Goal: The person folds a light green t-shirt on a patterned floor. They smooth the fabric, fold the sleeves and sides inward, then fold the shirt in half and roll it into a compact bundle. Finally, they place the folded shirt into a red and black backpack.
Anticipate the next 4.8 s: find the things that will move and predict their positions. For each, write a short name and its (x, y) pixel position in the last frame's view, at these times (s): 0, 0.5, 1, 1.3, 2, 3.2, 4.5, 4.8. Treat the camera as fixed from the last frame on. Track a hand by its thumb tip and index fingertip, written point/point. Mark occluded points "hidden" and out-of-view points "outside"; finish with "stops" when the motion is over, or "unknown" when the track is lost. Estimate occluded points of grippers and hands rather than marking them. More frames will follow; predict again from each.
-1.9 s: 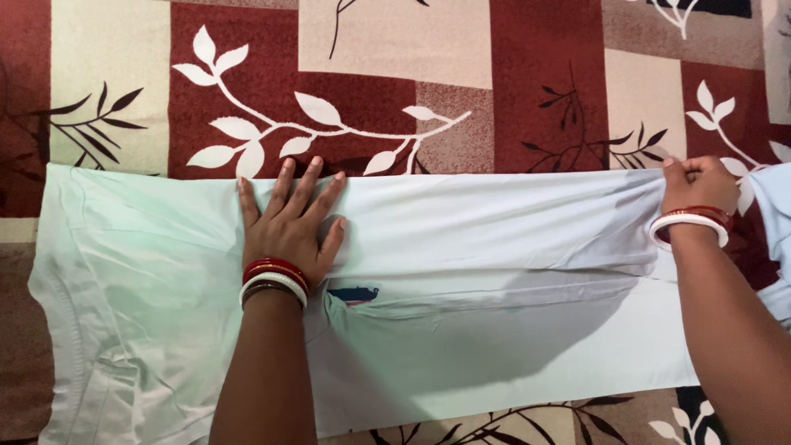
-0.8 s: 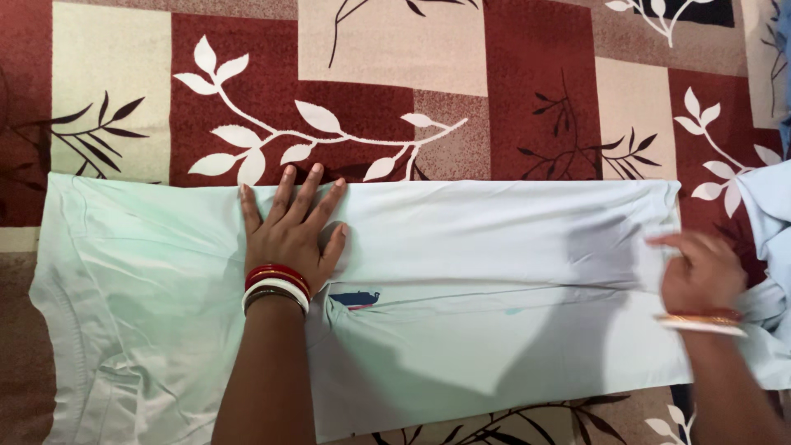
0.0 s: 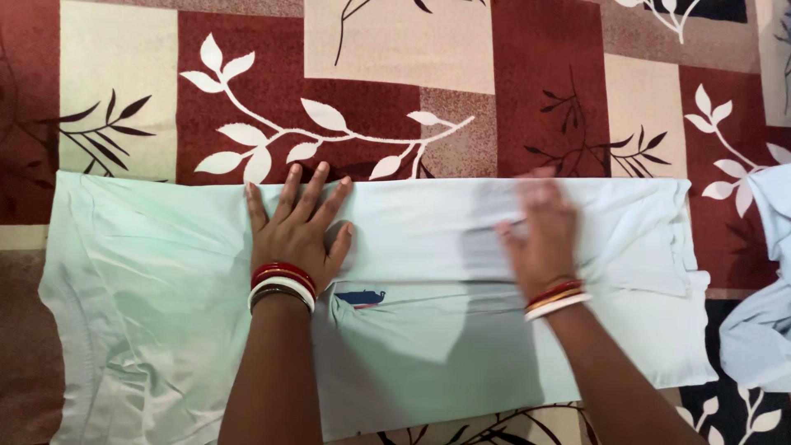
light green t-shirt: (371, 303) (373, 303) (342, 304) (336, 304) (335, 301) (336, 300) (347, 306) (360, 293)
left hand: (346, 224)/(345, 177) (340, 229)/(339, 186) (506, 225)/(491, 178) (498, 229)/(483, 178) (500, 239)/(482, 181) (498, 238)/(478, 181) (482, 269)/(481, 217) (484, 272)/(474, 222)
right hand: (499, 226)/(521, 178) (565, 282)/(570, 250) (644, 277)/(624, 264) (644, 281)/(617, 269) (573, 219)/(600, 181) (588, 185)/(591, 169) (613, 280)/(632, 233) (653, 306)/(635, 269)

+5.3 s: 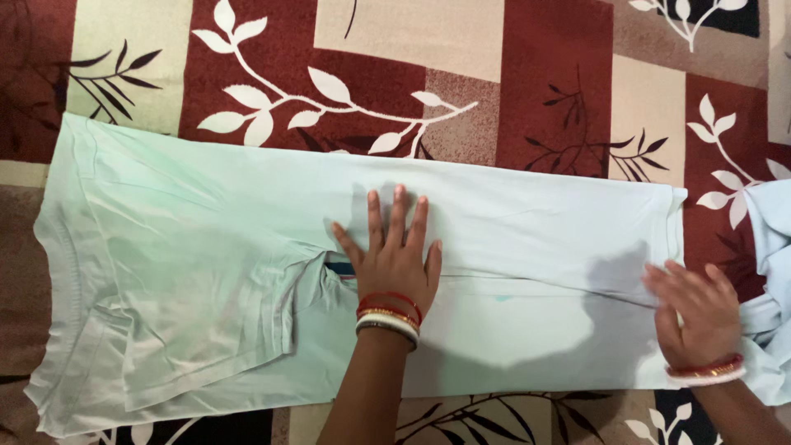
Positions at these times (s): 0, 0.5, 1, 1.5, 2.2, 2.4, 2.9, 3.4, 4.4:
light green t-shirt: (352, 274) (336, 275) (338, 277) (342, 277) (344, 280) (342, 281) (341, 277) (340, 277) (354, 270)
left hand: (434, 243)/(420, 199) (470, 243)/(459, 189) (467, 243)/(458, 190) (469, 245)/(459, 191) (471, 245)/(460, 192) (470, 246)/(460, 194) (468, 240)/(457, 188) (465, 238)/(455, 186) (407, 239)/(386, 192)
right hand: (661, 296)/(643, 273) (483, 223)/(488, 181) (539, 216)/(555, 175) (624, 210)/(642, 179) (654, 187)/(659, 199) (641, 191)/(653, 186) (638, 201)/(640, 183) (636, 178)/(651, 180) (602, 234)/(632, 193)

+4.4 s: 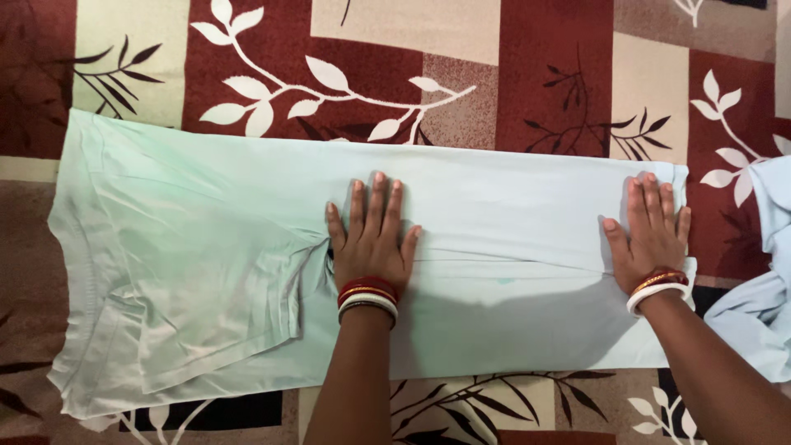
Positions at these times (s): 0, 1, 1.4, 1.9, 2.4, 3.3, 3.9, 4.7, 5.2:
light green t-shirt: (365, 260) (347, 266) (350, 269) (359, 273) (321, 288) (279, 292) (275, 276) (271, 274) (266, 277)
left hand: (415, 228)/(394, 182) (398, 301)/(380, 252) (394, 304)/(380, 256) (400, 310)/(383, 262) (405, 314)/(386, 266) (354, 323)/(354, 294) (401, 179)/(397, 151) (394, 151)/(401, 139) (414, 247)/(400, 202)
right hand: (606, 220)/(636, 179) (674, 261)/(684, 273) (660, 278)/(678, 279) (682, 283)/(675, 270) (553, 285)/(562, 219) (407, 351)/(417, 298) (376, 399)/(370, 380) (354, 395)/(333, 357) (427, 310)/(436, 265)

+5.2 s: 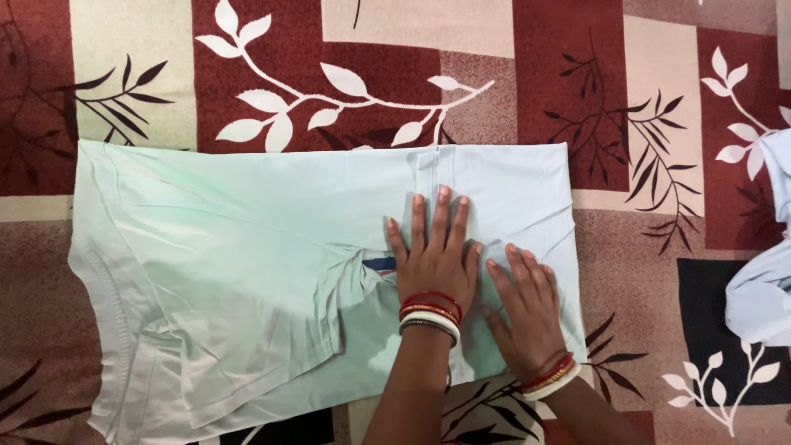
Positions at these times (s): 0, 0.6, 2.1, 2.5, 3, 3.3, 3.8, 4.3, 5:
light green t-shirt: (321, 278) (320, 277) (321, 272) (319, 267) stops
left hand: (476, 243)/(461, 197) (458, 240)/(453, 194) (448, 247)/(450, 199) (447, 245)/(450, 196) (446, 246)/(445, 195) (445, 242)/(447, 195) (447, 246)/(447, 196) (447, 242)/(444, 195) (481, 188)/(461, 136)
right hand: (487, 307)/(495, 260) (565, 305)/(579, 284) (505, 243)/(537, 194) (572, 177)/(584, 155) (554, 153)/(562, 155) (515, 228)/(510, 186) (472, 228)/(460, 185) (455, 201)/(444, 156) (520, 185)/(543, 137)

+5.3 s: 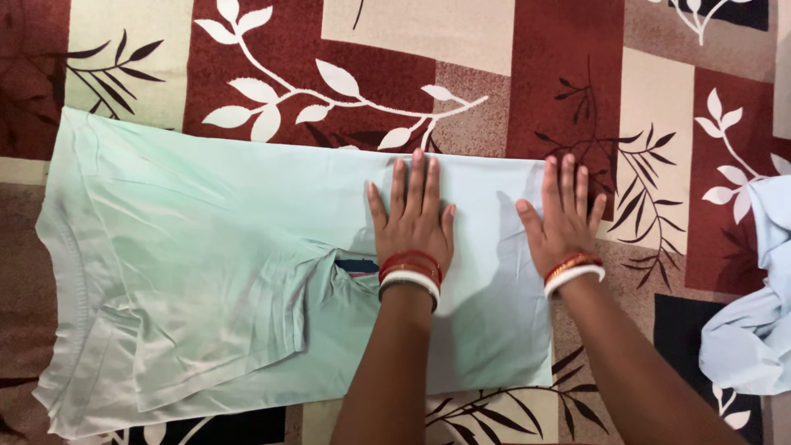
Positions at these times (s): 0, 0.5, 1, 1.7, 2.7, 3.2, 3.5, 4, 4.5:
light green t-shirt: (294, 272) (299, 273) (299, 274) (303, 293) (312, 328) (224, 352) (209, 338) (192, 295) (230, 284)
left hand: (451, 205)/(429, 156) (449, 258)/(429, 208) (450, 284)/(437, 236) (458, 345)/(437, 289) outside outside/(265, 426) outside/(161, 406) (104, 416)/(75, 386) (156, 386)/(93, 384)
right hand: (520, 202)/(554, 159) (514, 265)/(550, 218) (506, 317)/(547, 268) (535, 354)/(544, 325) (600, 208)/(591, 175) (362, 153)/(360, 147) (172, 133)/(178, 133) (77, 139)/(79, 138) (138, 151)/(99, 135)

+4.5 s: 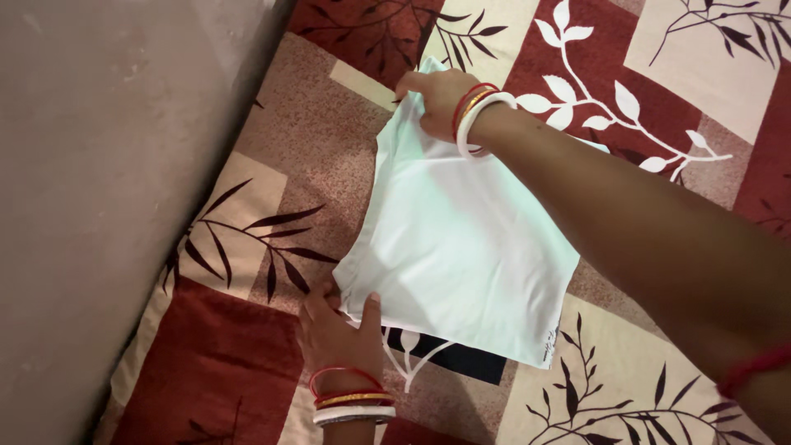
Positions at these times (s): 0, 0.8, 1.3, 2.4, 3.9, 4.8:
light green t-shirt: (463, 235) (649, 291) (658, 368) (616, 373) (613, 354) (615, 352)
left hand: (371, 300)/(321, 282) outside/(523, 417) outside (594, 295)/(604, 263) (572, 333)/(575, 292) (566, 379)/(572, 334)
right hand: (432, 117)/(406, 98) outside outside (658, 318)/(674, 294) (608, 341)/(650, 308) (594, 410)/(633, 369)

